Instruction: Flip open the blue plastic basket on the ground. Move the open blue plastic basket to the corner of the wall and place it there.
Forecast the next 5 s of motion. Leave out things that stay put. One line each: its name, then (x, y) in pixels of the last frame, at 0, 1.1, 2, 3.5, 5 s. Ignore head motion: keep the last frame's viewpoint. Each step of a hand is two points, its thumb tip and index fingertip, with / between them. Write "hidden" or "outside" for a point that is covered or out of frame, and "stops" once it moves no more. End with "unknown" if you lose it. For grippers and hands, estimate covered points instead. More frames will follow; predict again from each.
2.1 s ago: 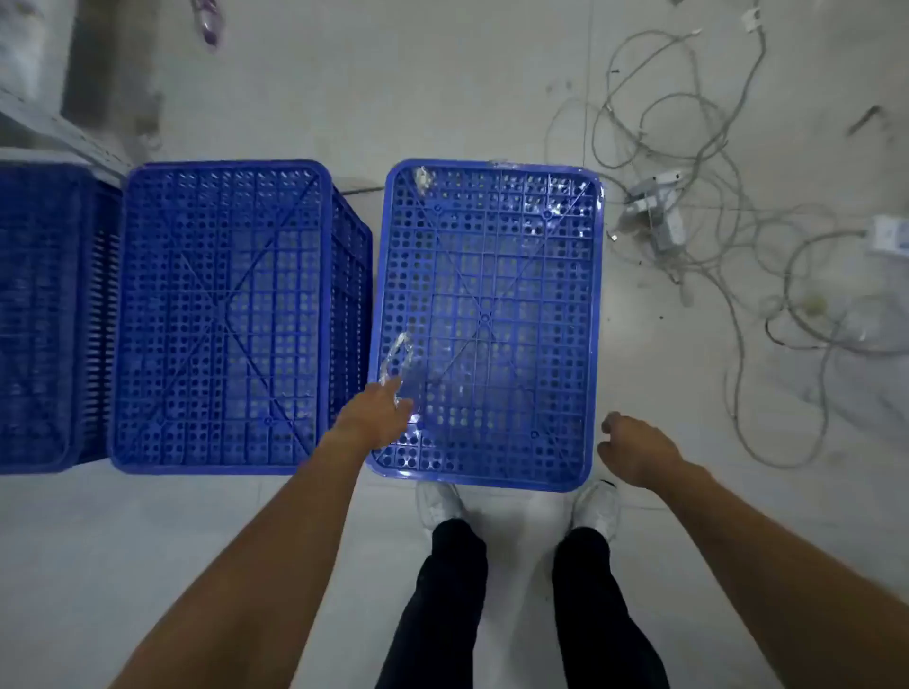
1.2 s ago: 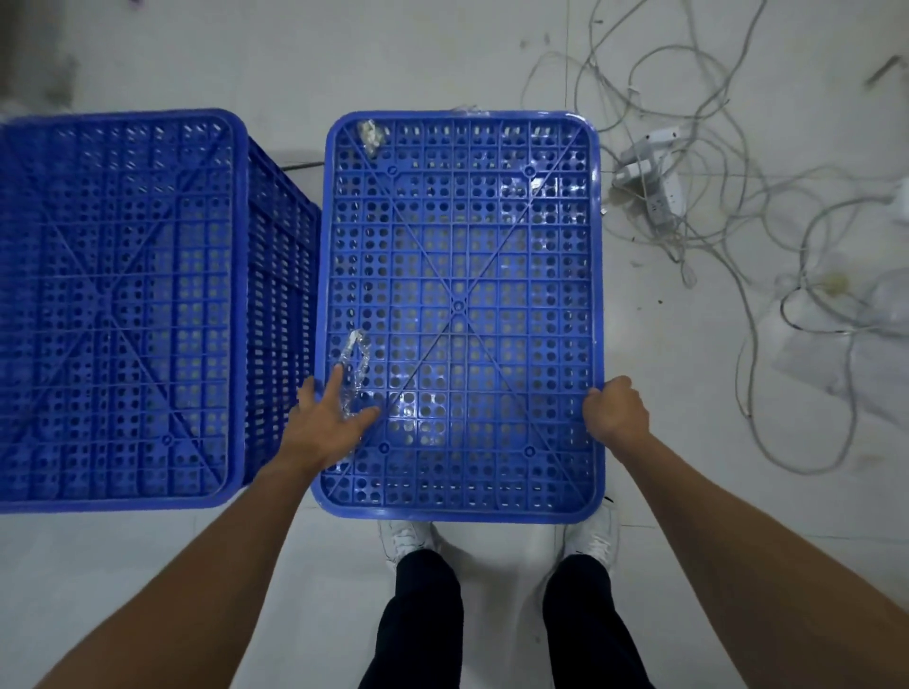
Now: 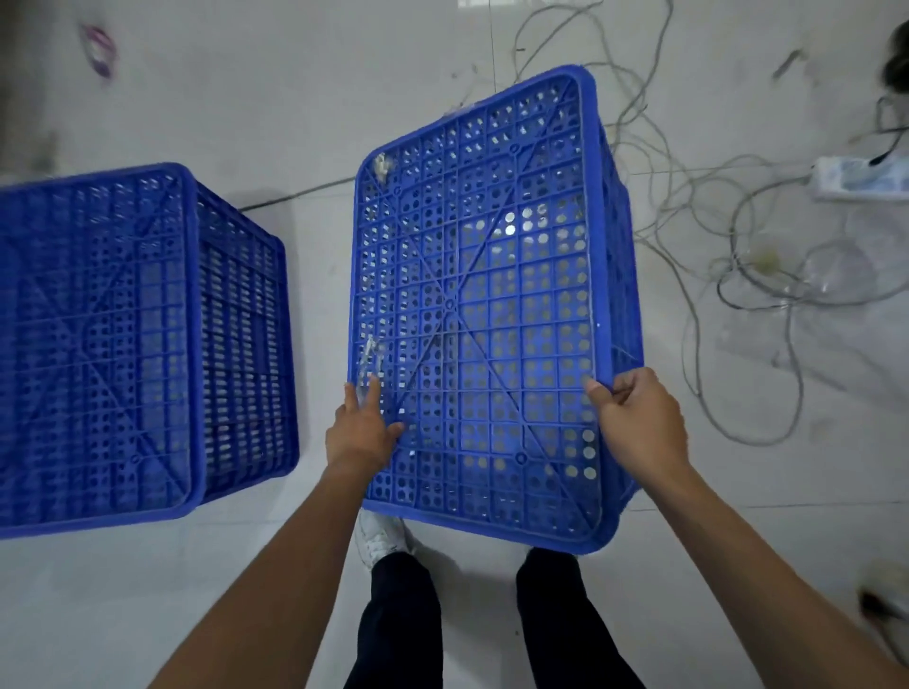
blue plastic basket: (486, 315) (380, 307) (469, 315) (380, 356) (395, 335)
left hand: (400, 421)/(372, 374) (297, 396)/(276, 381) (375, 415)/(368, 393) (322, 391)/(302, 396) (286, 383)/(272, 371)
right hand: (593, 375)/(612, 395) (502, 348)/(538, 336) (590, 391)/(604, 427) (310, 470)/(332, 450) (516, 320)/(528, 312)

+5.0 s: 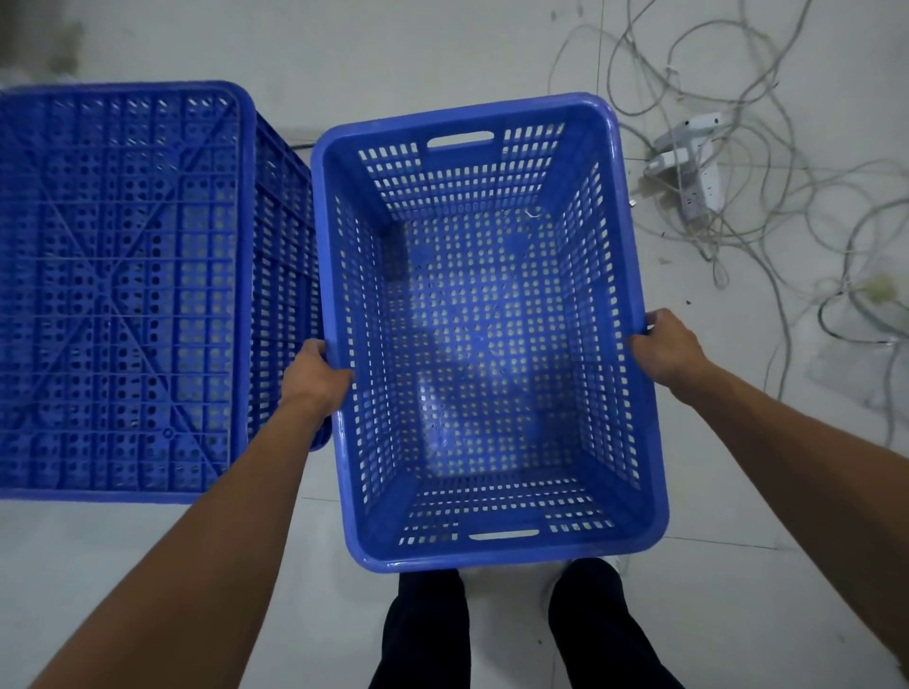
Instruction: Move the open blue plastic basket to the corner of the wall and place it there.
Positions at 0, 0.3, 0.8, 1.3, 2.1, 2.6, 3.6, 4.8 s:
blue plastic basket: (486, 335) (488, 337) (556, 408) hidden hidden hidden outside outside
left hand: (347, 371)/(330, 353) (345, 368)/(329, 363) (295, 413)/(266, 421) unknown
right hand: (630, 335)/(641, 326) (637, 325)/(645, 331) (839, 341)/(858, 366) unknown

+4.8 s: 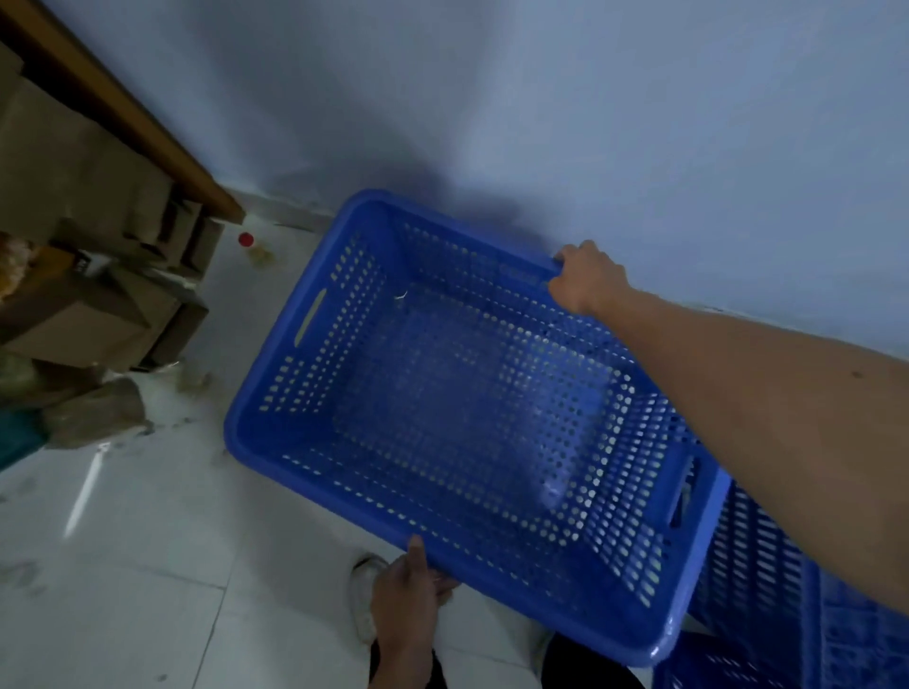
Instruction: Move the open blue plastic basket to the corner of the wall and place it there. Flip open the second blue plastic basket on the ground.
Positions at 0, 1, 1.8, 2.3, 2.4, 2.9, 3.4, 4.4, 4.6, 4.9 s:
blue plastic basket: (476, 415) (469, 388) (465, 360) (465, 354) (467, 354) (542, 322) stops
left hand: (419, 531)/(447, 561) (467, 529)/(436, 495) (463, 507)/(430, 493) (460, 492)/(446, 456) (460, 503)/(449, 465) outside/(570, 647) unknown
right hand: (553, 282)/(562, 259) (498, 516)/(492, 476) (534, 525)/(527, 493) (561, 535)/(571, 507) (581, 551)/(594, 524) outside outside unknown

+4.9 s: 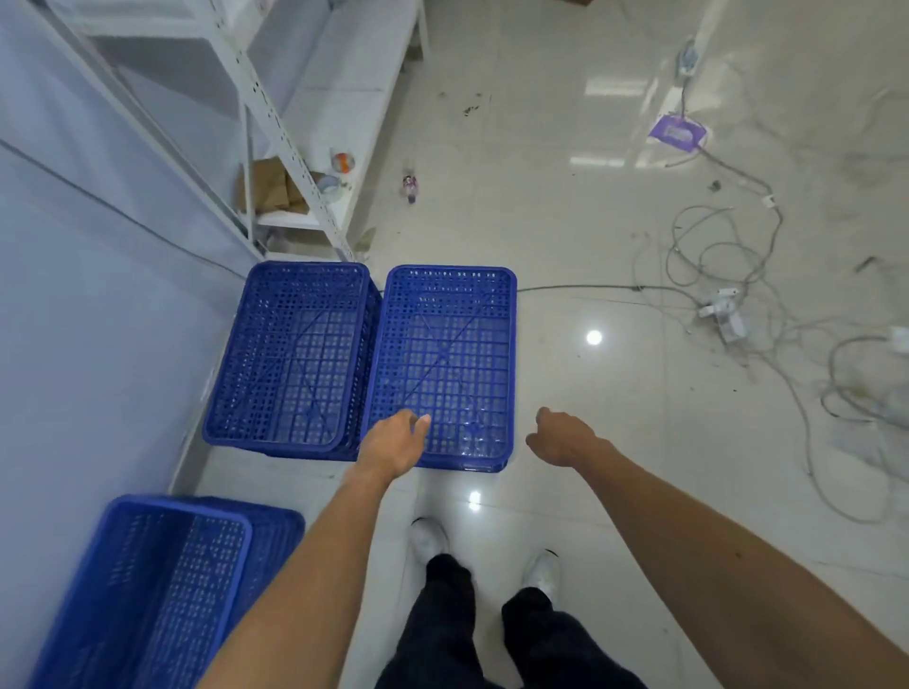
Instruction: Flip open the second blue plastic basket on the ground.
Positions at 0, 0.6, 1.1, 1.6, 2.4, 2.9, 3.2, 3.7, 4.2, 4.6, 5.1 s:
blue plastic basket: (443, 362) (443, 362) (445, 359) (455, 365) (542, 379) (547, 377) (540, 373) (527, 362) (507, 363) (490, 363) (506, 360)
left hand: (425, 415)/(411, 431) (404, 382)/(398, 379) (392, 392)/(380, 366) (396, 396)/(389, 369) (495, 416)/(474, 388) (503, 438)/(493, 395) (499, 414)/(487, 386) (531, 385)/(531, 378) (473, 376)/(462, 370) (432, 373)/(421, 368) (452, 382)/(444, 380)
right hand: (531, 431)/(543, 422) (503, 398)/(511, 387) (508, 389)/(517, 384) (513, 396)/(524, 391) (608, 414)/(620, 413) (606, 407)/(620, 410) (590, 398)/(602, 399) (540, 376)/(539, 379) (546, 384)/(559, 377) (541, 394)/(534, 406) (566, 382)/(553, 396)

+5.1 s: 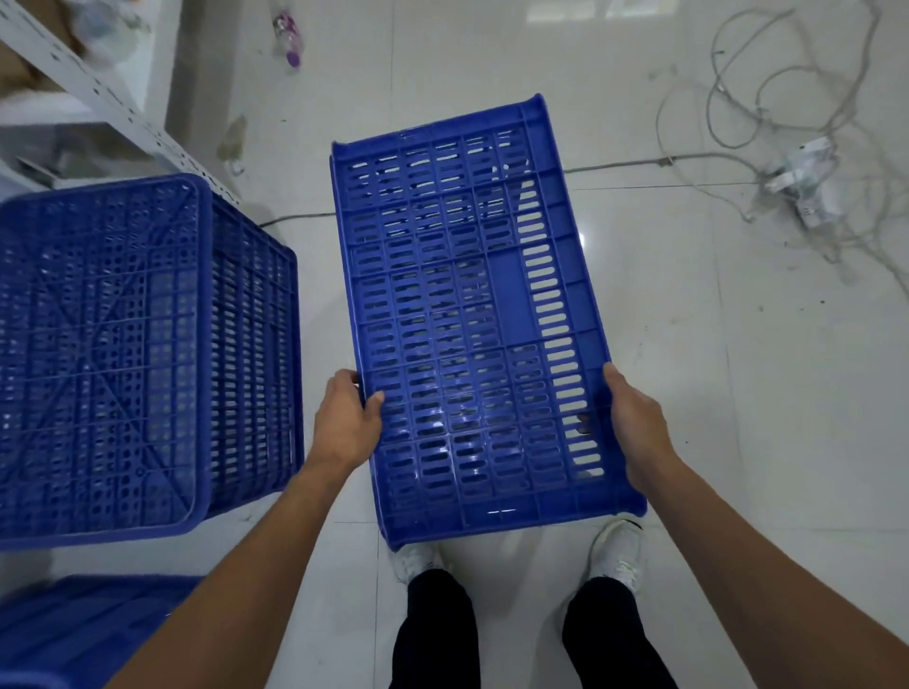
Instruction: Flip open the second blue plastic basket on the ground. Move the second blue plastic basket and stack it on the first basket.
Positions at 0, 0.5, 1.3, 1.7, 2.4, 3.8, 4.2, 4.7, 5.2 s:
blue plastic basket: (480, 327) (554, 324) (488, 338) (451, 344) (412, 347) (448, 379) outside hidden hidden
left hand: (382, 389)/(367, 384) (458, 392)/(449, 367) (414, 339)/(418, 376) (370, 365)/(357, 373) (298, 399)/(288, 410) (189, 355)/(188, 355) unknown
right hand: (610, 364)/(585, 393) (708, 369)/(697, 433) (460, 413)/(478, 416) (368, 431)/(399, 419) (546, 368)/(565, 354) (710, 304)/(708, 348) outside unknown

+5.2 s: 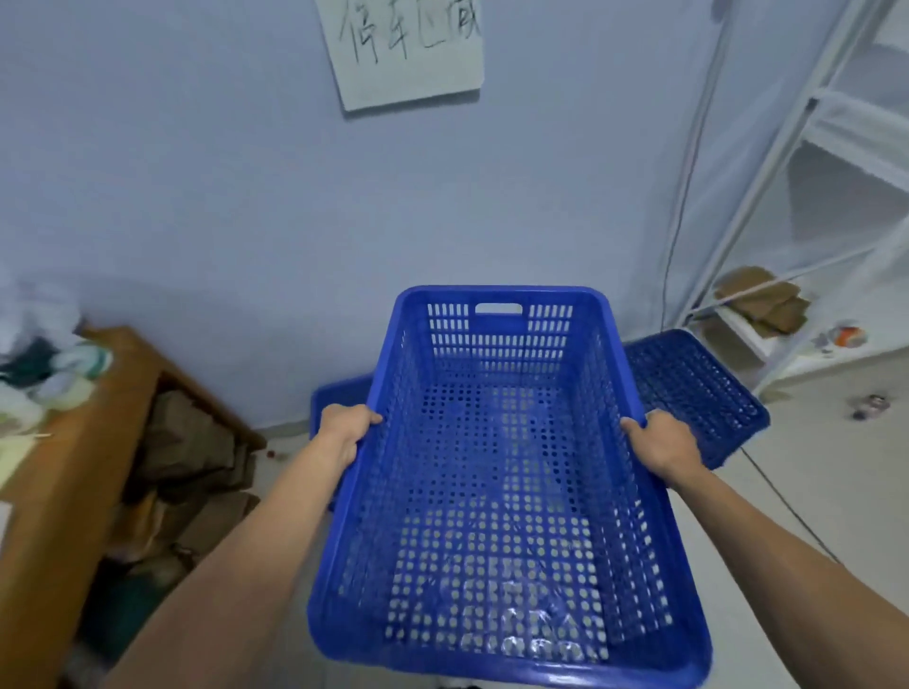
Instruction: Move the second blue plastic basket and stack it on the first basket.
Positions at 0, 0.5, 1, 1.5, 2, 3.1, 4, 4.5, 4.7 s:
blue plastic basket: (501, 483) (406, 438) (403, 401) (390, 392) (379, 398) (368, 381) (374, 384) (373, 371) (373, 370)
left hand: (382, 423)/(375, 424) (284, 430)/(274, 442) (316, 481)/(317, 497) (365, 462)/(370, 469) (377, 445)/(394, 456) (367, 441)/(348, 450) (308, 473)/(314, 471) (309, 452)/(312, 450) (310, 452)/(312, 451)
right hand: (622, 418)/(643, 441) (483, 356)/(498, 367) (411, 318)/(424, 316) (375, 316)/(383, 308) (362, 323)/(365, 314) (426, 428)/(439, 418) (451, 425)/(434, 418) (450, 414)/(431, 405) (447, 413)/(431, 403)

